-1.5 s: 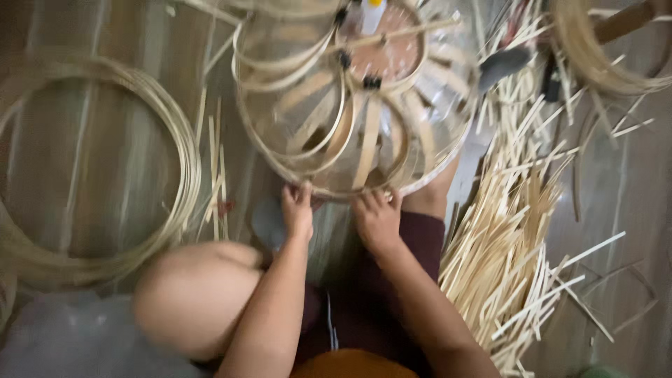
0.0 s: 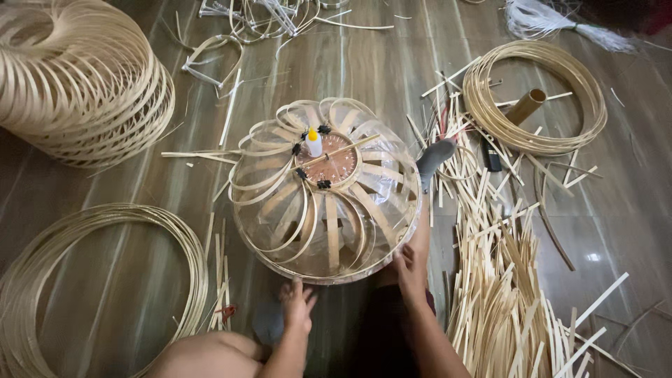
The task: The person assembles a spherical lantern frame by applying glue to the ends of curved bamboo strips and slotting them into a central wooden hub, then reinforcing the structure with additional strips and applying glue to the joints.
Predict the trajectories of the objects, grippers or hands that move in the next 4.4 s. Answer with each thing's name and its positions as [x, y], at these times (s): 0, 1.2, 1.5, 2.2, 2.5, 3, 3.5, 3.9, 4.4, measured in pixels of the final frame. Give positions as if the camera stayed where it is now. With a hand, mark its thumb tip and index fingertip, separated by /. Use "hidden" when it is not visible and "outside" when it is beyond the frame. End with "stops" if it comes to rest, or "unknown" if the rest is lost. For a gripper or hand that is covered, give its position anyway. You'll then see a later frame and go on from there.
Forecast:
round bamboo lantern frame on mold: [327, 189] [313, 208] [317, 214] [316, 203] [319, 217] stops
left hand: [296, 280]/[286, 284] [256, 256]/[241, 249] [252, 254]/[239, 250] [236, 261]/[208, 257] [244, 260]/[215, 257] [239, 256]/[207, 253] [244, 261]/[212, 257] [332, 277]/[326, 253] [337, 288]/[345, 279]
right hand: [396, 252]/[405, 242] [384, 275]/[377, 270] [375, 302]/[373, 294] [469, 320]/[480, 317] [466, 308]/[480, 308] [474, 310]/[478, 313] [493, 290]/[491, 298] [409, 293]/[404, 286] [376, 303]/[370, 295]

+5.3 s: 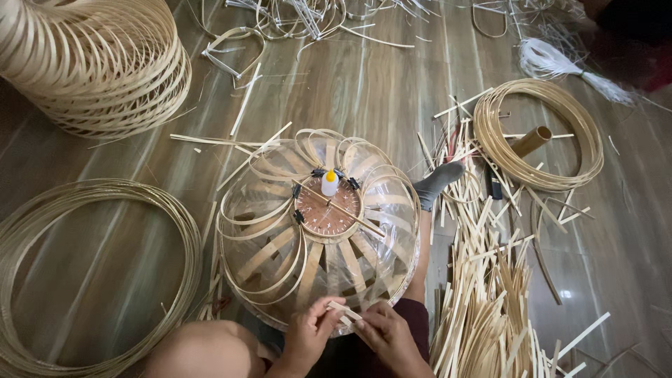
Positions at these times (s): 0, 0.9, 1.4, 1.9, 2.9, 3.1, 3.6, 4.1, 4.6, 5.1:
thin bamboo strip: [353, 315] [370, 324] [383, 313] [374, 302] [370, 303] [374, 303] [363, 305] [370, 302] [372, 303] [374, 307]
thin bamboo strip: [349, 320] [361, 315] [375, 292] [373, 275] [383, 267] hidden hidden hidden hidden hidden
left hand: [338, 308]/[341, 298] [325, 284]/[327, 274] [347, 280]/[341, 257] [348, 273]/[344, 248] [348, 268]/[346, 248] [347, 268]/[343, 249] [345, 269]/[342, 248] [343, 269]/[342, 247] [347, 269]/[345, 247] [343, 274]/[343, 246]
right hand: [359, 325]/[359, 319] [360, 323]/[354, 312] [369, 291]/[363, 278] [362, 284]/[361, 266] [390, 279]/[386, 269] [372, 293]/[372, 281] [379, 278]/[375, 269] [369, 262]/[364, 250] [370, 261]/[363, 248] [351, 211]/[356, 187]

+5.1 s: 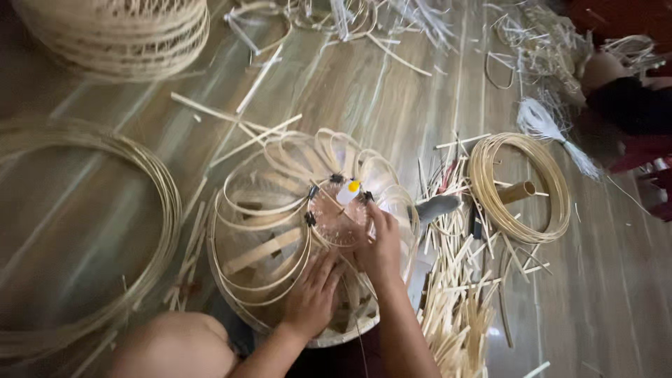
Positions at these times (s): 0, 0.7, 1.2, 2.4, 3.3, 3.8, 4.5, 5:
glue bottle with yellow cap: [349, 192] [356, 197] [370, 265] [350, 279] [356, 283] [366, 281] [352, 195] [353, 194]
thin bamboo strip: [359, 331] [361, 336] [358, 329] [360, 346] [361, 339] [360, 332] [363, 342] [366, 339]
left hand: [333, 288]/[341, 260] [337, 288]/[344, 262] [338, 286]/[346, 264] [345, 287]/[341, 263] [344, 286]/[343, 264] [346, 288]/[343, 265] [339, 288]/[347, 264] [341, 286]/[348, 268]
right hand: [357, 226]/[371, 204] [347, 199]/[363, 188] [365, 275]/[379, 258] [344, 286]/[360, 264] [353, 289]/[367, 269] [363, 289]/[376, 267] [345, 201]/[360, 186] [371, 205]/[393, 190]

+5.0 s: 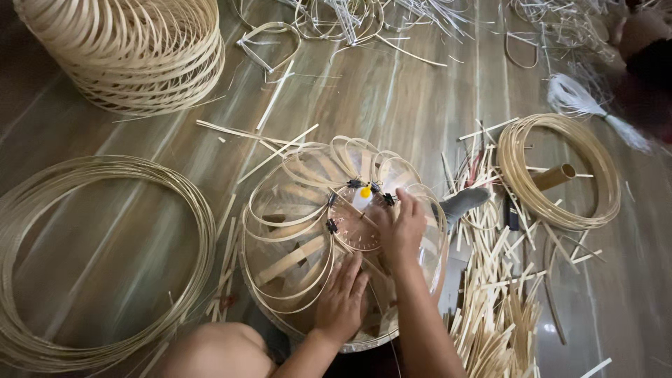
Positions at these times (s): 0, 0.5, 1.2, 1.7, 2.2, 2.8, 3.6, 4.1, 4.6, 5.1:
black binder clip: [388, 198] [390, 199] [354, 246] [346, 242] [350, 243] [344, 243] stops
thin bamboo strip: [392, 341] [388, 335] [389, 336] [386, 327] [386, 328] [384, 338] [382, 332] [383, 336] [381, 337] [378, 331]
right hand: [380, 208]/[400, 190] [393, 199]/[399, 197] [356, 247]/[360, 240] [344, 245]/[352, 239] [348, 254]/[357, 232] [347, 245]/[350, 238] [347, 245]/[354, 239] [342, 246]/[350, 236] [355, 242]/[357, 234] [349, 245]/[352, 236]

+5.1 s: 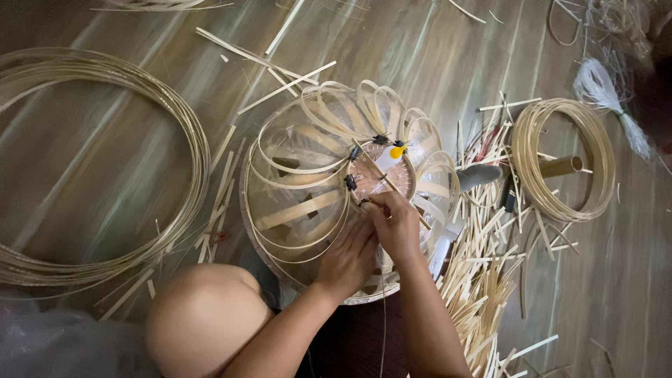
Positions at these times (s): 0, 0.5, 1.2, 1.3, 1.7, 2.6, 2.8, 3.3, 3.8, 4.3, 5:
round bamboo lantern frame on mold: [350, 193] [350, 193] [350, 193] [350, 193] [350, 193] [364, 205] [362, 198] [361, 166] [349, 180] [334, 160] [350, 166]
black binder clip: [364, 202] [362, 199] [366, 201] [386, 196] stops
thin bamboo strip: [383, 296] [385, 291] [386, 287] [385, 287] [377, 289] [382, 293] [382, 298] [394, 271] [374, 253] [323, 244] [339, 232]
left hand: [370, 248]/[377, 226] [371, 248]/[376, 228] [376, 250]/[381, 230] [377, 252]/[384, 229] [373, 256]/[377, 245] [380, 265]/[387, 254] [378, 262]/[386, 252] [290, 262]/[279, 247] [270, 262]/[268, 258] [296, 270]/[290, 262] [308, 260]/[295, 252]
right hand: [368, 205]/[373, 197] [366, 202]/[373, 194] [373, 210]/[383, 190] [386, 220]/[397, 199] [445, 278]/[444, 266] [407, 316]/[390, 304] [380, 361]/[380, 333] [355, 325]/[359, 320] [327, 299]/[328, 294] [415, 338]/[417, 334] [410, 333]/[416, 329]

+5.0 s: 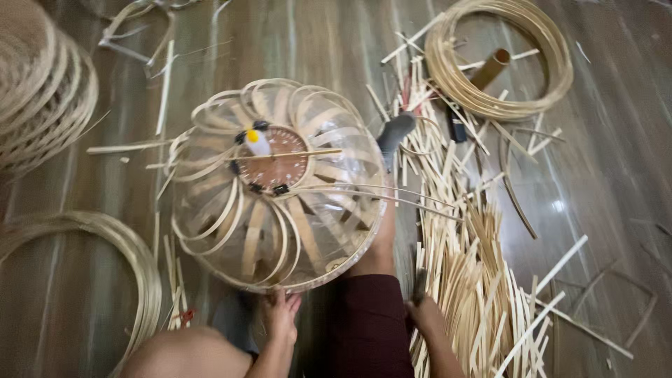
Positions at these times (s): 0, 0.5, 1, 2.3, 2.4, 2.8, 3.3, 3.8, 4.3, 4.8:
round bamboo lantern frame on mold: [277, 185] [275, 179] [280, 193] [279, 193] [280, 192] [277, 191] [266, 175] [256, 194] stops
thin bamboo strip: [297, 247] [308, 241] [321, 246] [323, 243] [323, 242] [323, 239] [312, 238] stops
knife with dark wooden handle: [420, 286] [422, 298] [345, 312] [330, 296] [333, 294] [349, 297] [315, 287] [302, 304] [296, 299] [294, 302]
left hand: [277, 287]/[269, 285] [274, 288]/[281, 285] [280, 292]/[275, 292] [283, 291]/[275, 294] [283, 291]/[276, 294] [282, 292]/[267, 292] [278, 301]/[270, 292] [330, 302]/[335, 288] [322, 290]/[327, 280] [323, 293]/[327, 283]
right hand: [409, 301]/[416, 295] [406, 297]/[400, 288] [328, 319]/[326, 301] [314, 305]/[312, 290] [316, 303]/[314, 291] [330, 306]/[326, 294] [300, 295]/[298, 283] [332, 275]/[330, 262] [370, 233]/[382, 209] [395, 234]/[399, 216]

